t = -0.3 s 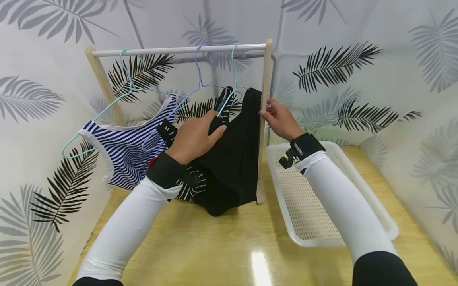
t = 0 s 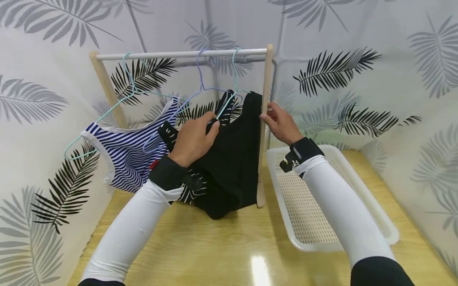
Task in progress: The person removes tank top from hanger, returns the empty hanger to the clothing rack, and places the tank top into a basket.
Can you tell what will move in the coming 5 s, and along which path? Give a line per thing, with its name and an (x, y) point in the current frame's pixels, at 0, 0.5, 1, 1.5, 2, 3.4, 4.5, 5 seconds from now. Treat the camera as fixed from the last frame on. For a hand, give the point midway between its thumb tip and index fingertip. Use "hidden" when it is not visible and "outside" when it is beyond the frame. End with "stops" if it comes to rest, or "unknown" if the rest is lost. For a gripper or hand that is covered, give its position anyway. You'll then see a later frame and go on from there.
plain black tank top: (230, 160) (226, 159) (221, 156) (217, 156) (203, 170) (192, 175) hidden (197, 197)
teal wire hanger: (232, 106) (227, 103) (220, 99) (215, 98) (194, 112) (161, 130) hidden (179, 151)
left hand: (220, 124) (213, 120) (203, 117) (195, 122) (165, 151) (108, 177) unknown

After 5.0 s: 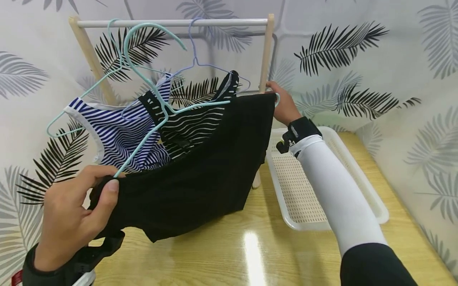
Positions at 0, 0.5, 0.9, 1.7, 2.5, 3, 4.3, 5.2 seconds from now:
plain black tank top: (193, 181) (193, 178) (200, 188) (203, 197) (201, 205) (201, 206) (210, 202) (213, 199)
teal wire hanger: (173, 133) (171, 130) (187, 146) (199, 156) (194, 167) (194, 169) (200, 179) (198, 175)
left hand: (125, 176) (132, 164) (144, 164) (153, 172) (147, 185) (147, 187) (160, 204) (161, 198)
right hand: (261, 95) (260, 94) (258, 95) (259, 97) (269, 93) (254, 129) (251, 156) (263, 144)

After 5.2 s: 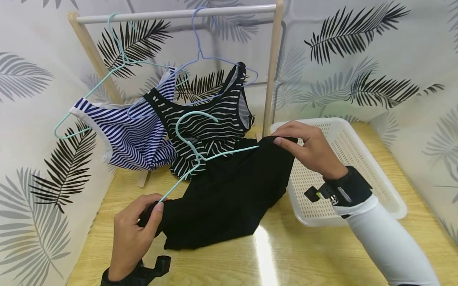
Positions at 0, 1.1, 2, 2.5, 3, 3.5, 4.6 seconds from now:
plain black tank top: (222, 197) (221, 191) (219, 193) (219, 194) (215, 200) (213, 206) (213, 209)
teal wire hanger: (205, 172) (201, 164) (190, 164) (188, 158) (199, 154) (206, 155) (220, 165)
left hand: (170, 197) (162, 190) (152, 191) (154, 191) (163, 185) (169, 184) (179, 189)
right hand: (273, 140) (282, 130) (284, 134) (281, 140) (267, 149) (252, 175) (236, 188)

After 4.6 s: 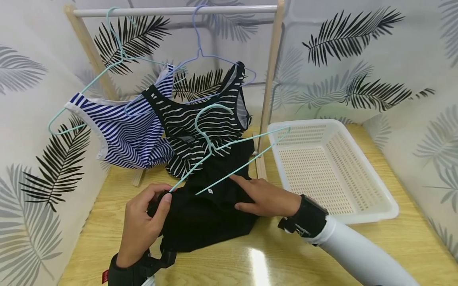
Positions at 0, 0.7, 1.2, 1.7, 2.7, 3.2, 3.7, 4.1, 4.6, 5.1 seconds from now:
plain black tank top: (211, 208) (213, 208) (215, 208) (219, 207) (218, 201) stops
teal wire hanger: (218, 164) (214, 163) (217, 166) (230, 175) (255, 173) (273, 179) (291, 189) (302, 188) (307, 183) (306, 183)
left hand: (177, 188) (175, 188) (178, 191) (183, 195) (193, 184) (191, 189) (189, 191) (190, 190) (196, 187) (209, 202)
right hand: (234, 187) (247, 169) (262, 148) (264, 158) (289, 160) (308, 168) (323, 181) (333, 184) stops

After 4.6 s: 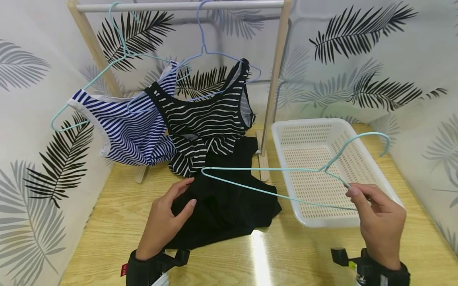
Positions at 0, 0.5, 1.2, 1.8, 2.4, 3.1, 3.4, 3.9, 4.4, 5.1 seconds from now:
teal wire hanger: (311, 184) (310, 185) (308, 186) (279, 196) (263, 198) (251, 194) (243, 182) (230, 144) (205, 108) (202, 78)
left hand: (199, 186) (211, 202) (201, 193) (208, 194) (199, 199) (191, 206) (183, 199) (165, 167) (136, 136) (140, 98)
right hand: (343, 185) (341, 184) (340, 184) (315, 187) (294, 188) (285, 180) (278, 168) (285, 120) (277, 102) (268, 101)

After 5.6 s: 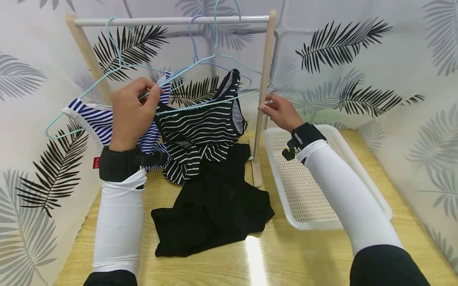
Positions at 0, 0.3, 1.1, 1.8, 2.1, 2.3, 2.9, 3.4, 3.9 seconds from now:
teal wire hanger: (215, 78) (224, 75) (234, 80) (237, 83) stops
left hand: (166, 93) (177, 91) (193, 96) (197, 104) (194, 106) (193, 107) (195, 117) (219, 176) (225, 194)

